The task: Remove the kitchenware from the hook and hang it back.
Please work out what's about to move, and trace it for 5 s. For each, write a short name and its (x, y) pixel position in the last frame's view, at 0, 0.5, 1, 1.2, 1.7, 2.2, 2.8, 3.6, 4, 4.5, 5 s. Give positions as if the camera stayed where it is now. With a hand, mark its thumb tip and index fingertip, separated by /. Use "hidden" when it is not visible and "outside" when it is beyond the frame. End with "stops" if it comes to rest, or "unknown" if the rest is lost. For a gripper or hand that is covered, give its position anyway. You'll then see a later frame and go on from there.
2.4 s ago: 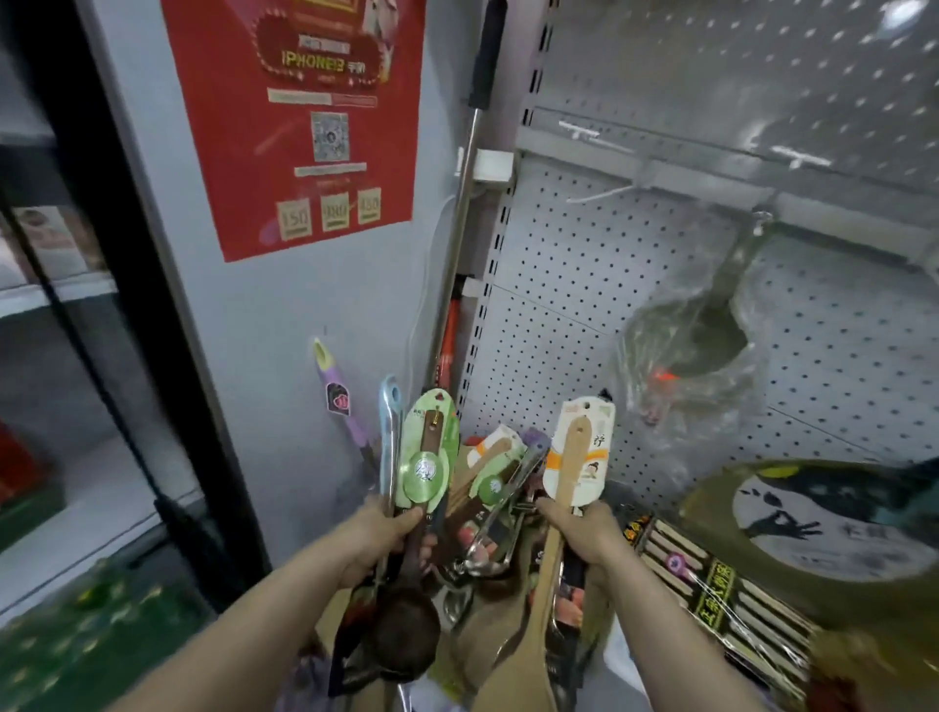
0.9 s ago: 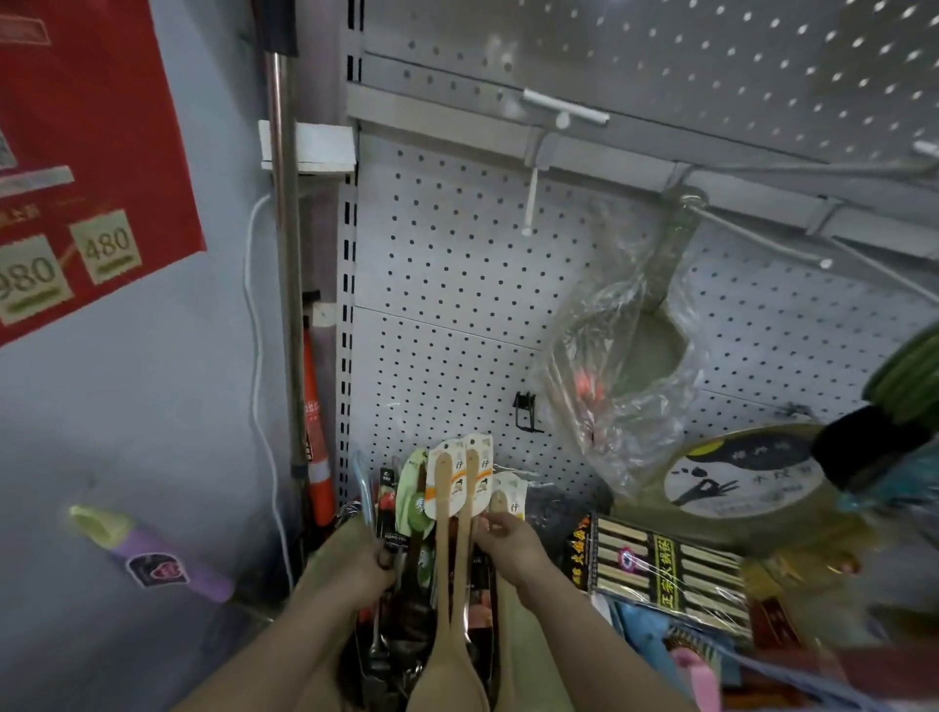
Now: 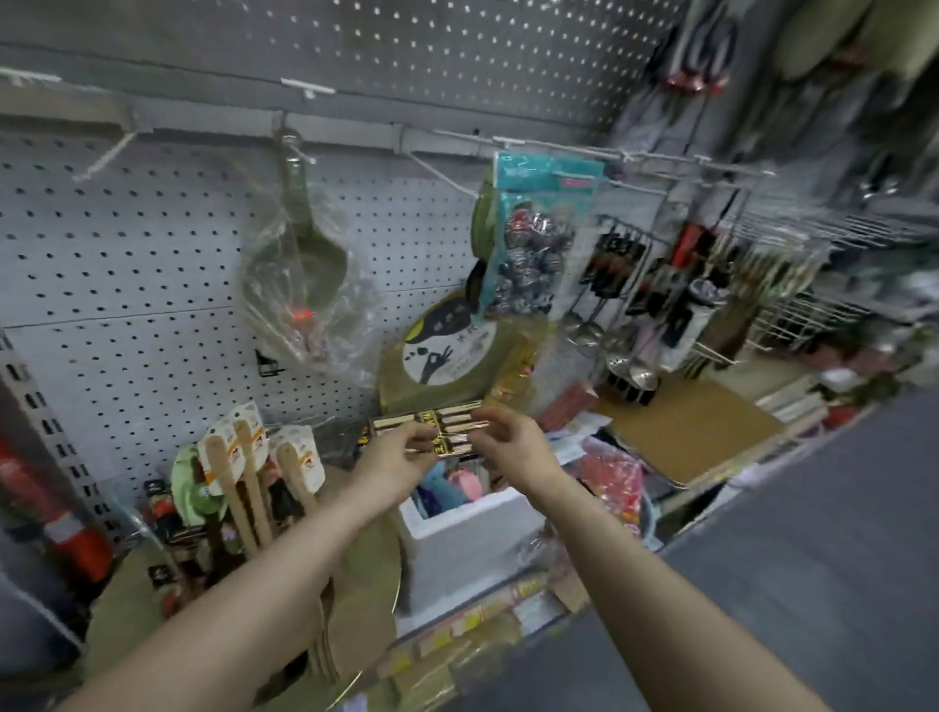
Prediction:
left hand: (432, 457)/(437, 434) (716, 432)/(715, 413) (886, 424)/(878, 406) (902, 416)/(896, 399) (917, 360)/(917, 349) (934, 357)/(934, 348) (924, 326)/(921, 317) (793, 296)/(767, 286) (779, 291)/(766, 286) (770, 292)/(758, 286) (770, 293)/(760, 287)
right hand: (469, 437)/(468, 420) (750, 430)/(744, 413) (928, 437)/(923, 423) outside/(937, 419) outside outside outside/(931, 323) (818, 282)/(808, 273) (780, 280)/(770, 271) (765, 278)/(750, 262) (759, 292)/(749, 273)

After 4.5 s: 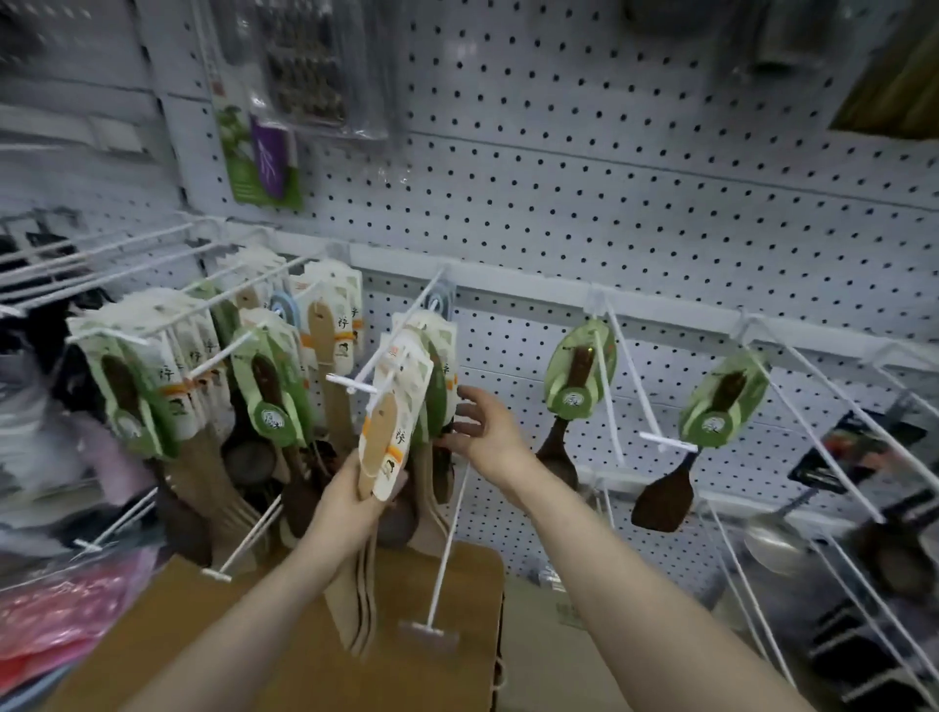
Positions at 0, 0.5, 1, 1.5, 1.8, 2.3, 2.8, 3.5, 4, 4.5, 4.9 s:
bunch of carded wooden spatulas with a dark ladle: (374, 484) (360, 484) (376, 489) (370, 502) (364, 505) (368, 503) (349, 527) (299, 535) (252, 539) (224, 564) (141, 597)
bunch of carded wooden spatulas with a dark ladle: (431, 440) (411, 438) (429, 443) (423, 450) (423, 456) (418, 443) (414, 452) (408, 477) (394, 509) (392, 542) (356, 560)
left hand: (406, 474)/(390, 445) (398, 476)/(369, 448) (412, 477)/(406, 462) (421, 491)/(418, 464) (416, 498)/(412, 472) (419, 499)/(413, 477) (413, 531)/(402, 495) (345, 554)/(332, 518) (296, 555)/(282, 516) (256, 586)/(252, 535) (171, 620)/(164, 561)
right hand: (441, 441)/(453, 391) (422, 466)/(415, 411) (443, 448)/(447, 420) (419, 501)/(405, 462) (411, 489)/(418, 444) (405, 481)/(421, 402) (381, 460)/(389, 444) (370, 475)/(366, 470) (343, 519)/(335, 537) (324, 548)/(319, 554) (258, 575)/(274, 562)

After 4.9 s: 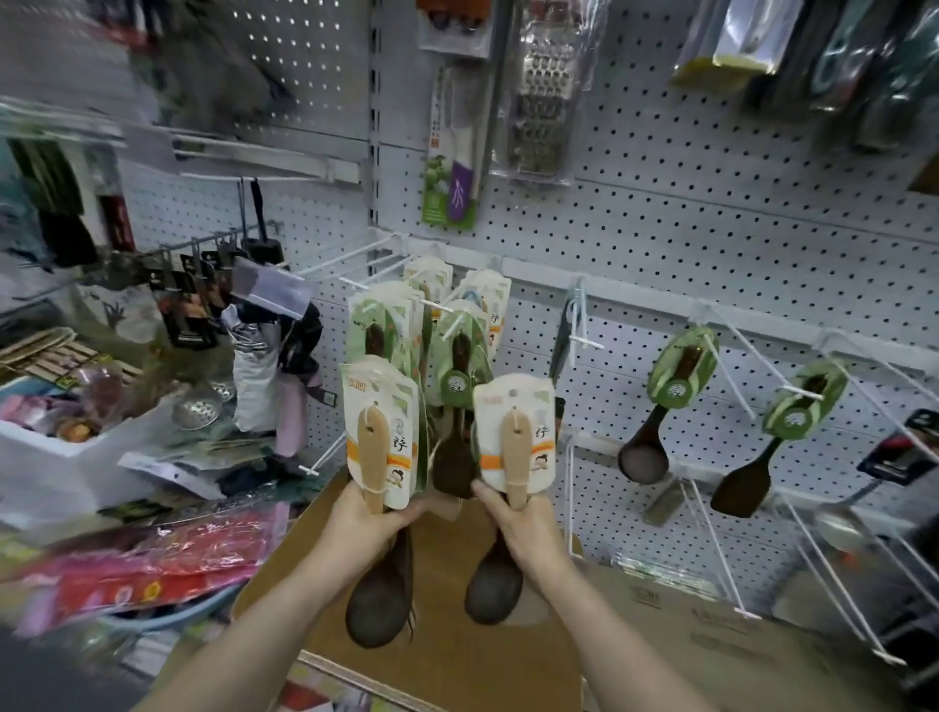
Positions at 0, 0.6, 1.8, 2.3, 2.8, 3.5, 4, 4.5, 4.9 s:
bunch of carded wooden spatulas with a dark ladle: (379, 499) (338, 479) (357, 451) (379, 470) (390, 472) (378, 471) (356, 513) (328, 585) (202, 662)
bunch of carded wooden spatulas with a dark ladle: (514, 496) (493, 399) (483, 418) (491, 440) (487, 442) (489, 440) (479, 478) (462, 519) (371, 557)
bunch of green-carded dark wooden utensils: (458, 396) (458, 396) (454, 404) (453, 427) (443, 443) (430, 439) (418, 472) (394, 520) (289, 567)
left hand: (430, 503)/(414, 467) (382, 482)/(373, 454) (395, 450)/(388, 417) (421, 466)/(411, 433) (426, 469)/(419, 435) (427, 463)/(415, 431) (410, 497)/(395, 462) (386, 552)/(368, 512) (281, 608)/(253, 566)
right hand: (473, 485)/(478, 480) (459, 397)/(462, 403) (439, 422)/(448, 403) (444, 447)/(446, 418) (436, 462)/(442, 430) (435, 459)/(442, 426) (421, 501)/(426, 460) (402, 552)/(404, 513) (298, 606)/(299, 563)

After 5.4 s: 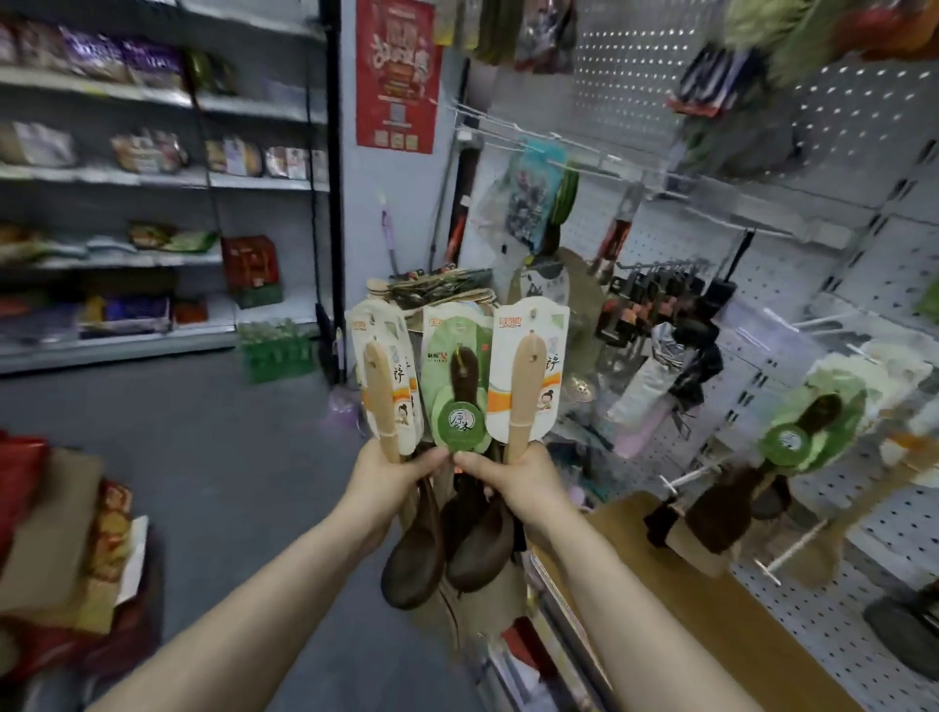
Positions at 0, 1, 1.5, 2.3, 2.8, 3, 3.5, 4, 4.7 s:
bunch of carded wooden spatulas with a dark ladle: (399, 458) (257, 295) (256, 263) (232, 219) (286, 203) (317, 201) (381, 210) (413, 218) (437, 250)
bunch of carded wooden spatulas with a dark ladle: (512, 455) (335, 292) (321, 259) (284, 219) (328, 209) (354, 206) (403, 216) (423, 224) (455, 256)
bunch of green-carded dark wooden utensils: (462, 432) (285, 244) (280, 213) (228, 160) (287, 151) (315, 147) (360, 139) (380, 137) (416, 170)
left hand: (448, 452)/(443, 421) (288, 289)/(283, 278) (282, 258)/(277, 250) (253, 216)/(255, 210) (304, 203)/(306, 198) (333, 200)/(336, 198) (393, 210)/(396, 211) (425, 217)/(422, 221) (448, 248)/(447, 252)
right hand: (458, 457)/(463, 441) (296, 291)/(302, 286) (288, 258)/(294, 253) (258, 217)/(265, 214) (308, 205)/(312, 203) (334, 201)/(341, 201) (392, 208)/(399, 209) (424, 218)/(422, 220) (447, 247)/(451, 257)

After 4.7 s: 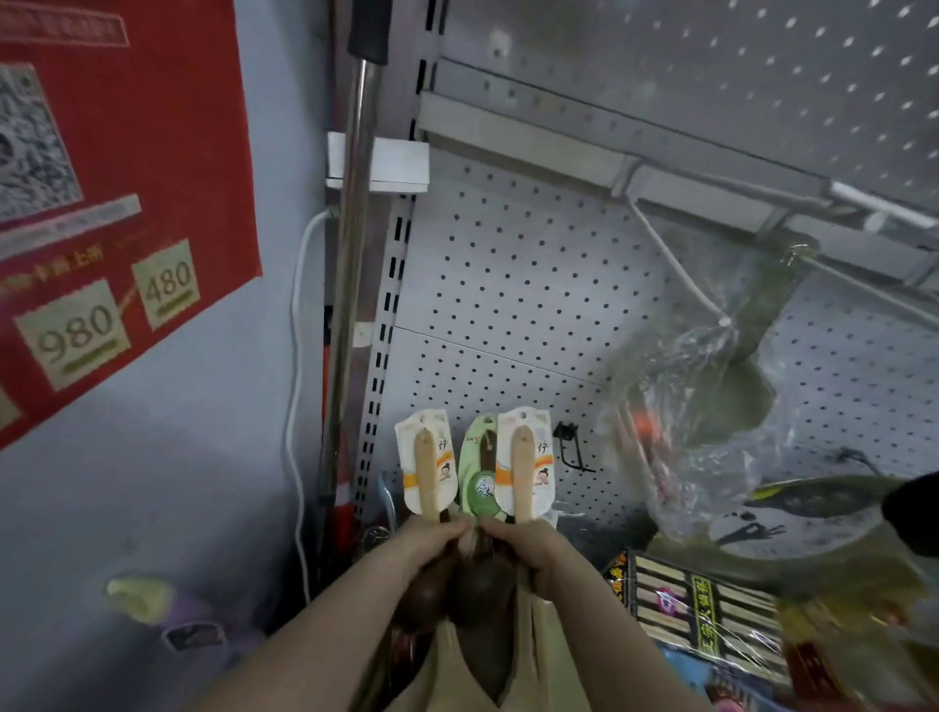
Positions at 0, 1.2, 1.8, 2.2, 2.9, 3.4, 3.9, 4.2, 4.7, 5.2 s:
bunch of carded wooden spatulas with a dark ladle: (427, 543) (375, 594) (353, 640) (407, 632) (346, 619) (378, 623) (365, 611) (352, 610) (350, 622) (341, 653)
bunch of carded wooden spatulas with a dark ladle: (521, 543) (507, 607) (462, 666) (488, 667) (448, 659) (454, 661) (446, 651) (436, 659) (433, 673) (530, 658)
bunch of green-carded dark wooden utensils: (481, 521) (460, 565) (466, 585) stops
left hand: (474, 528)/(466, 532) (384, 577)/(384, 561) (370, 595)/(369, 606) (435, 587)/(429, 593) (357, 602)/(351, 607) (390, 591)/(397, 574) (373, 578)/(375, 558) (354, 588)/(343, 573) (382, 579)/(384, 569) (537, 676)/(544, 633)
right hand: (468, 528)/(476, 532) (488, 552)/(501, 578) (480, 623)/(498, 616) (500, 639)/(511, 603) (500, 629)/(515, 601) (506, 644)/(514, 618) (507, 623)/(512, 610) (512, 626)/(514, 628) (526, 638)/(524, 643) outside

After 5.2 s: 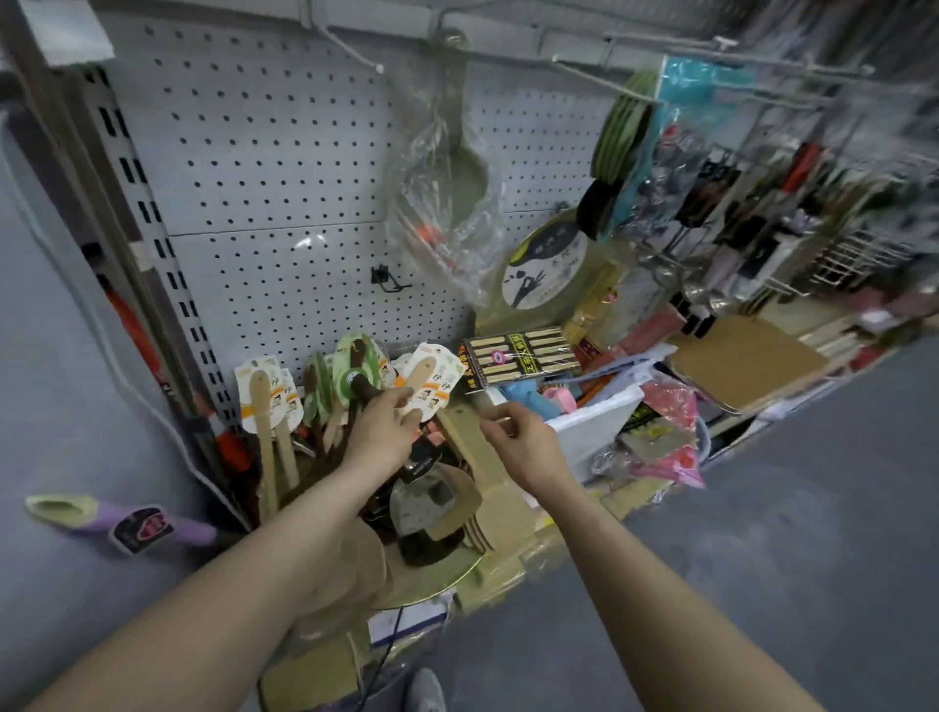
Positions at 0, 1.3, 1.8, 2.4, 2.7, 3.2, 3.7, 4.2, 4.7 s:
thick bunch of wooden spatulas with green front card: hidden (803, 245) (803, 245) (803, 245) (803, 245) (800, 243) (778, 241) (788, 251) (815, 257)
left hand: (415, 407)/(411, 388) outside outside (929, 274)/(926, 259) (892, 256)/(877, 240) (845, 241)/(812, 224) (809, 241)/(810, 231) (813, 247)/(819, 237) (863, 240)/(827, 242)
right hand: (485, 418)/(485, 418) outside outside outside (922, 262)/(914, 258) (857, 229)/(848, 214) (824, 239)/(801, 218) (825, 239)/(814, 229) (805, 219)/(797, 202)

